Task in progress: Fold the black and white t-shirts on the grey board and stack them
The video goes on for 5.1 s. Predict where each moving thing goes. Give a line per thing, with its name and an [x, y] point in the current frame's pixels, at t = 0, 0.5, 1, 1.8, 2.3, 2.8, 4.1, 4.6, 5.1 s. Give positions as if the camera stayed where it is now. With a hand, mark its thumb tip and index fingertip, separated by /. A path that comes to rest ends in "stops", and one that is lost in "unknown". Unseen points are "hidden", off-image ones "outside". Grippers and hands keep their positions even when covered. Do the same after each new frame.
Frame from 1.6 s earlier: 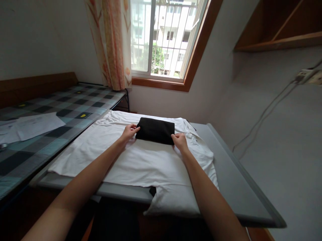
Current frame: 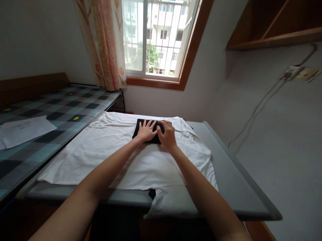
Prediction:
black t-shirt: [154, 130] [154, 129] [154, 131] [153, 131] [153, 131] [153, 131] [146, 128] [144, 129] [148, 126]
left hand: [158, 130]/[156, 121] [154, 129]/[154, 121] [146, 130]/[144, 123] [149, 135]/[148, 126] unknown
right hand: [159, 126]/[158, 121] [153, 129]/[156, 123] [162, 130]/[165, 126] [160, 134]/[161, 128] [160, 134]/[161, 128] [160, 133]/[161, 128] [164, 130]/[163, 128] [160, 130]/[158, 127] [158, 135]/[157, 131]

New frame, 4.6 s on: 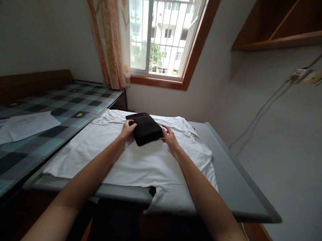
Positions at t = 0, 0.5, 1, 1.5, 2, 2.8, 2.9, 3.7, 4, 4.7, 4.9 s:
right hand: [162, 129]/[160, 126] [160, 134]/[159, 130] [161, 132]/[160, 129] [161, 133]/[161, 135] [155, 141]/[159, 135] [158, 137]/[160, 136] [159, 135]/[159, 135] [158, 137]/[159, 135] [156, 142]/[159, 136] stops

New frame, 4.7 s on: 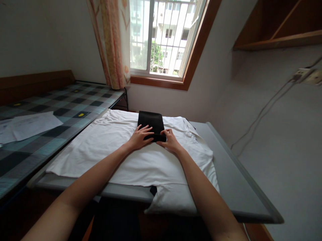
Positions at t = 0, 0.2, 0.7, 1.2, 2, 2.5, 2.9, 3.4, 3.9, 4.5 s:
right hand: [157, 143]/[160, 135] [158, 142]/[160, 135] [158, 141]/[160, 135] [158, 141]/[160, 135] [158, 141]/[160, 135] [158, 141]/[160, 135] [158, 141]/[160, 135] [159, 139]/[161, 135] [157, 139]/[156, 132] [169, 128]/[174, 122]

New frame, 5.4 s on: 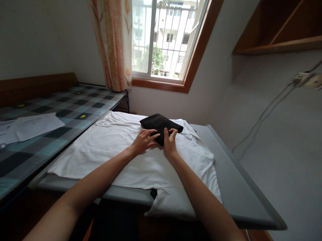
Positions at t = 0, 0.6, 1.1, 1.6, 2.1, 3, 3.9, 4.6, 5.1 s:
black t-shirt: [161, 127] [162, 128] [163, 134] stops
left hand: [155, 141]/[159, 135] [150, 132]/[151, 127] [149, 134]/[152, 135] [148, 134]/[150, 135] [150, 136]/[152, 132] [156, 143]/[159, 134] stops
right hand: [164, 131]/[166, 128] [170, 132]/[172, 119] [177, 136]/[174, 130] [175, 135]/[175, 131] [179, 133]/[177, 131] stops

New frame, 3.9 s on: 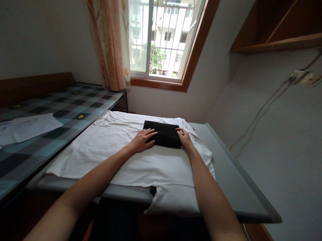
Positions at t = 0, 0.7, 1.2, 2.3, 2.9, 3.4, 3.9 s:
right hand: [177, 132]/[175, 130] [177, 132]/[175, 130] [177, 132]/[175, 131] [177, 131]/[175, 130] [177, 131]/[175, 130] [165, 132]/[166, 125] unknown

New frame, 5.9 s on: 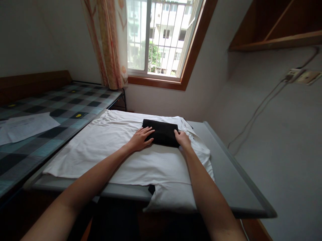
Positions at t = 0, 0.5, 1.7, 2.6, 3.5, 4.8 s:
black t-shirt: [160, 132] [162, 134] [211, 128] stops
white t-shirt: [142, 154] [142, 154] [142, 154] [142, 154] [143, 148] [147, 137]
left hand: [153, 139]/[155, 131] [151, 139]/[155, 132] [152, 139]/[155, 136] [152, 140]/[154, 139] [122, 133]/[116, 127] [128, 124]/[124, 119]
right hand: [174, 130]/[176, 134] [175, 129]/[171, 132] [215, 130]/[220, 128] [194, 132]/[195, 128] [172, 136]/[177, 130] [175, 128]/[178, 124]

